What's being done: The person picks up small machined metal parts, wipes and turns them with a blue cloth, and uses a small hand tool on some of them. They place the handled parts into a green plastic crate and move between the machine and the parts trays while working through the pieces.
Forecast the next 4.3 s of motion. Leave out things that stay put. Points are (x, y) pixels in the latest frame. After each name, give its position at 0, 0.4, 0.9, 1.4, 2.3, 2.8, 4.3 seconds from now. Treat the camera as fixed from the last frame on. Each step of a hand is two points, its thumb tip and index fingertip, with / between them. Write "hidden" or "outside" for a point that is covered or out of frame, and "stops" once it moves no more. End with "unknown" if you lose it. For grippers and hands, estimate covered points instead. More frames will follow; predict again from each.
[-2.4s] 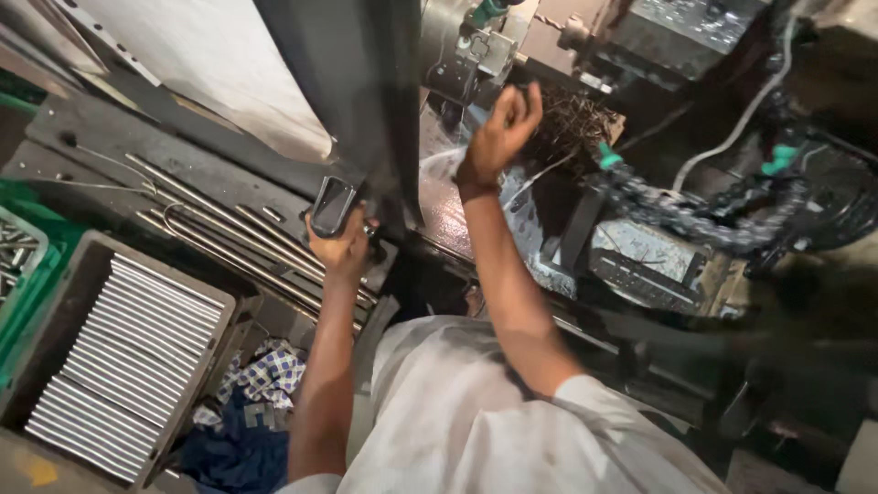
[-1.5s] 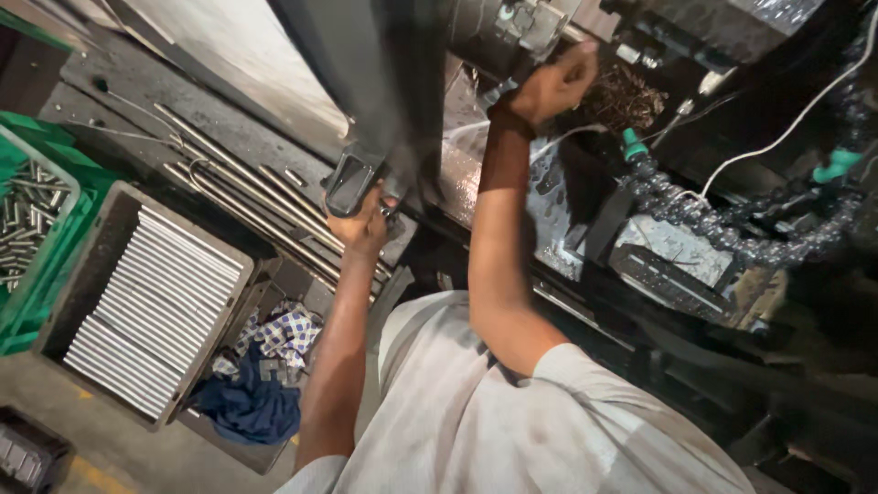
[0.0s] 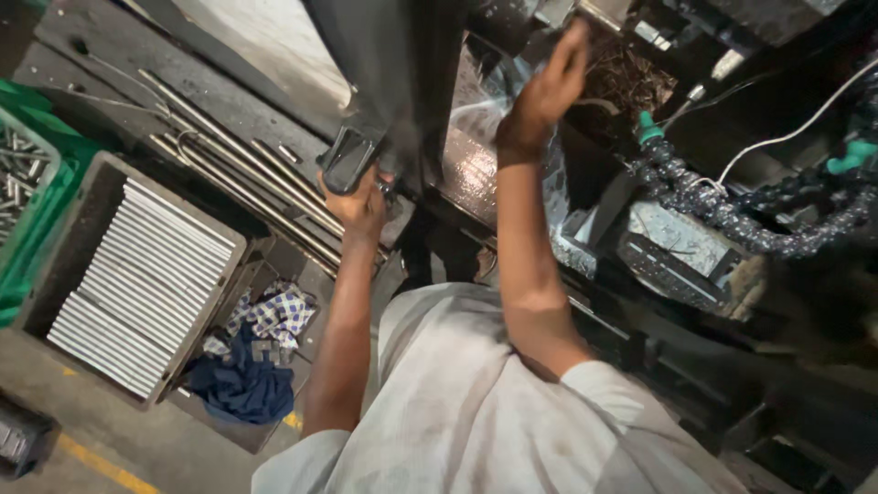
small shiny metal sleeve: (386, 188) (362, 211) (337, 222) (325, 245) outside outside outside
dark sliding machine door with papers: (343, 66) (319, 87) (287, 105) (279, 142) (316, 329) outside outside
left hand: (366, 175)/(380, 158) (345, 200)/(358, 188) (321, 220)/(331, 205) (311, 237)/(319, 224) (367, 493)/outside outside outside
right hand: (582, 30)/(564, 14) (503, 81)/(537, 31) (454, 93)/(475, 53) (450, 121)/(463, 78) outside unknown

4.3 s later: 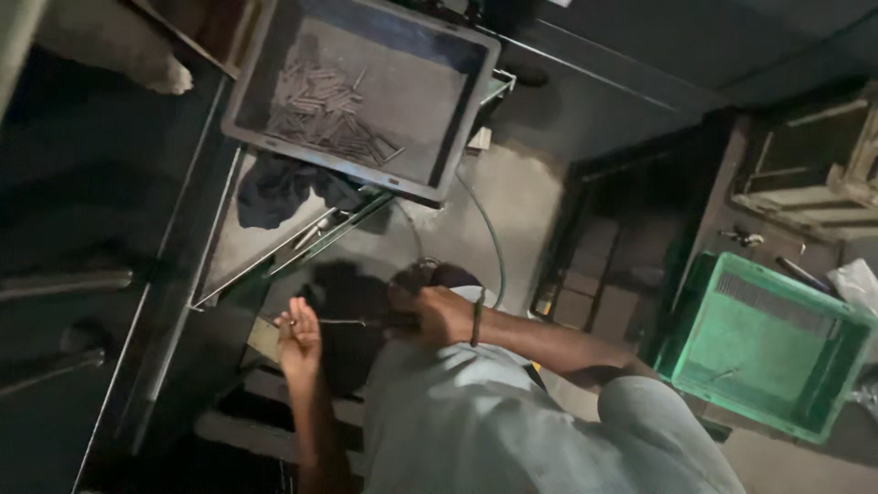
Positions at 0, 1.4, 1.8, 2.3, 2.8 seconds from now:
small shiny metal sleeve: (294, 322) (419, 241) (398, 190) outside outside
thin metal hand tool with dark handle: (373, 322) (490, 80) stops
left hand: (275, 309)/(285, 294) (426, 240)/(416, 236) (407, 180)/(396, 175) outside outside
right hand: (396, 339)/(392, 315) (537, 53)/(498, 28) (359, 26)/(352, 15) (395, 14)/(390, 7) (712, 41)/(708, 8)

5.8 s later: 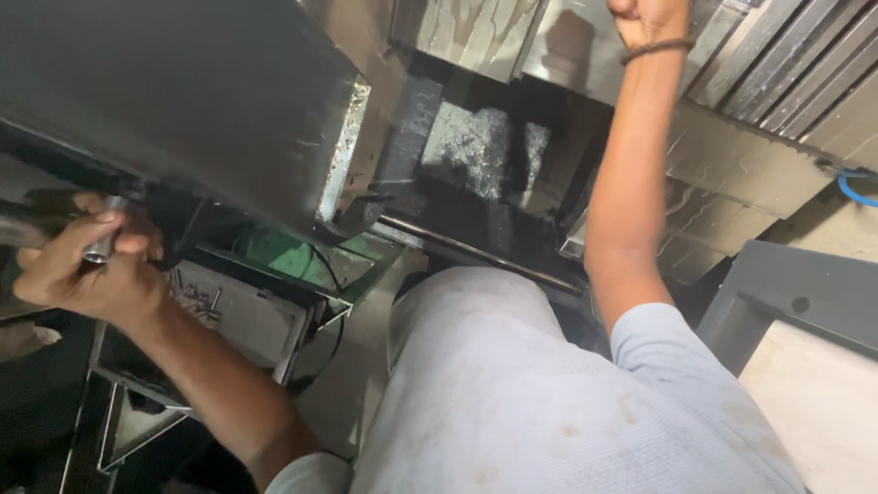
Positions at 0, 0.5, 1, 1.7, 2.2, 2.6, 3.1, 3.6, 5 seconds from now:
small shiny metal sleeve: (104, 229) (106, 250) (263, 308) outside outside outside outside outside outside
thin metal hand tool with dark handle: (203, 424) (203, 424) (203, 424) (203, 424) (203, 424) (203, 424) (203, 424) (166, 486) (217, 349)
sliding machine door with wet window: (165, 89) (181, 101) (144, 163) (309, 309) (388, 389) (477, 451) (477, 451) hidden hidden
left hand: (153, 244)/(130, 224) (127, 244)/(115, 235) (283, 292)/(282, 286) outside outside outside outside outside outside

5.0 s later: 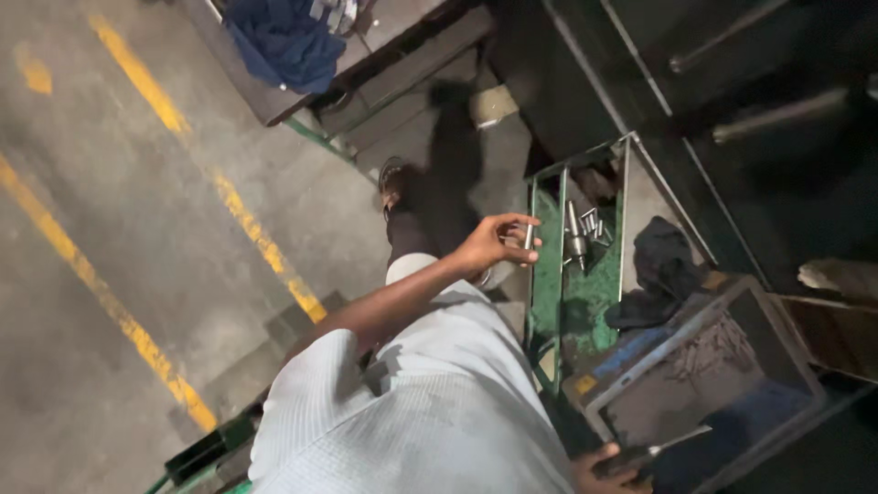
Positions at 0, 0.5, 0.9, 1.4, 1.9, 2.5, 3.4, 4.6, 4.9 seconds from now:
small shiny metal sleeve: (530, 237) (416, 148) (313, 72) (294, 30) outside outside outside outside outside
flat metal snap gauge: (329, 14) outside outside outside outside outside outside outside outside
left hand: (531, 255)/(538, 226) (422, 161)/(421, 144) (328, 81)/(305, 65) (315, 24)/(323, 25) outside outside outside outside outside
right hand: (621, 430)/(637, 443) (521, 213)/(526, 212) outside outside outside outside outside outside outside

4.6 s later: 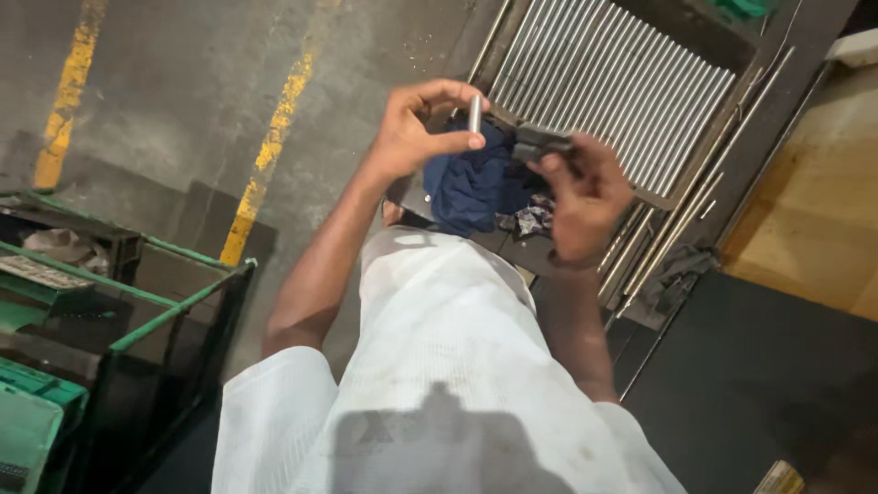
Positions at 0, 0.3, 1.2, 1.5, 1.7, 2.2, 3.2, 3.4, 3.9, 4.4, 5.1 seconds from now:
small shiny metal sleeve: (475, 115) (528, 123) (502, 156) (495, 178) (475, 172) (477, 194) (461, 139) (461, 127) (453, 121) (418, 81) (483, 165)
flat metal snap gauge: (543, 144) (548, 115) (566, 174) (511, 170) (522, 174) (496, 191) (502, 172) (514, 156) (509, 142) (494, 117) (501, 158)
left hand: (487, 144)/(488, 100) (518, 151)/(520, 101) (500, 189)/(507, 151) (494, 204)/(501, 170) (474, 196)/(479, 166) (468, 214)/(471, 177) (465, 163)/(468, 132) (459, 154)/(464, 123) (451, 148)/(456, 114) (426, 107)/(423, 80) (483, 188)/(475, 151)
right hand: (549, 155)/(568, 132) (543, 137)/(570, 112) (570, 185)/(586, 167) (515, 186)/(526, 168) (532, 186)/(544, 168) (502, 201)/(509, 184) (506, 180)/(517, 162) (517, 170)/(530, 153) (509, 158)/(523, 140) (501, 130)/(515, 110) (500, 169)/(512, 146)

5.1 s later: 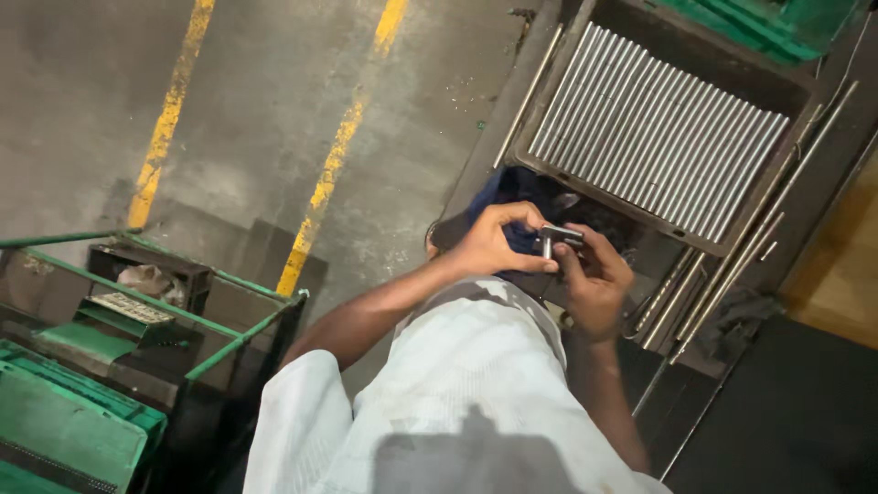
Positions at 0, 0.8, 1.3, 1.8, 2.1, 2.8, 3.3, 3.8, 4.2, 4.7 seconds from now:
small shiny metal sleeve: (546, 247) (514, 222) (553, 236) hidden hidden hidden hidden hidden hidden hidden
flat metal snap gauge: (562, 237) (588, 240) (550, 241) (519, 242) stops
left hand: (547, 269)/(538, 234) (523, 236)/(524, 216) (556, 212)/(556, 224) (518, 199)/(517, 214) (487, 218)/(485, 225) (466, 258)/(459, 254) (431, 300)/(452, 289) (475, 292)/(454, 280) (451, 314)/(441, 303) (462, 302)/(444, 279)
right hand: (562, 250)/(574, 228) (584, 250)/(589, 239) (569, 232)/(582, 208) (583, 155)/(588, 151) (581, 163)/(585, 154) (537, 212)/(548, 211) (464, 213)/(471, 210) (430, 341)/(433, 330) (362, 414)/(363, 411) (329, 371)/(330, 370)

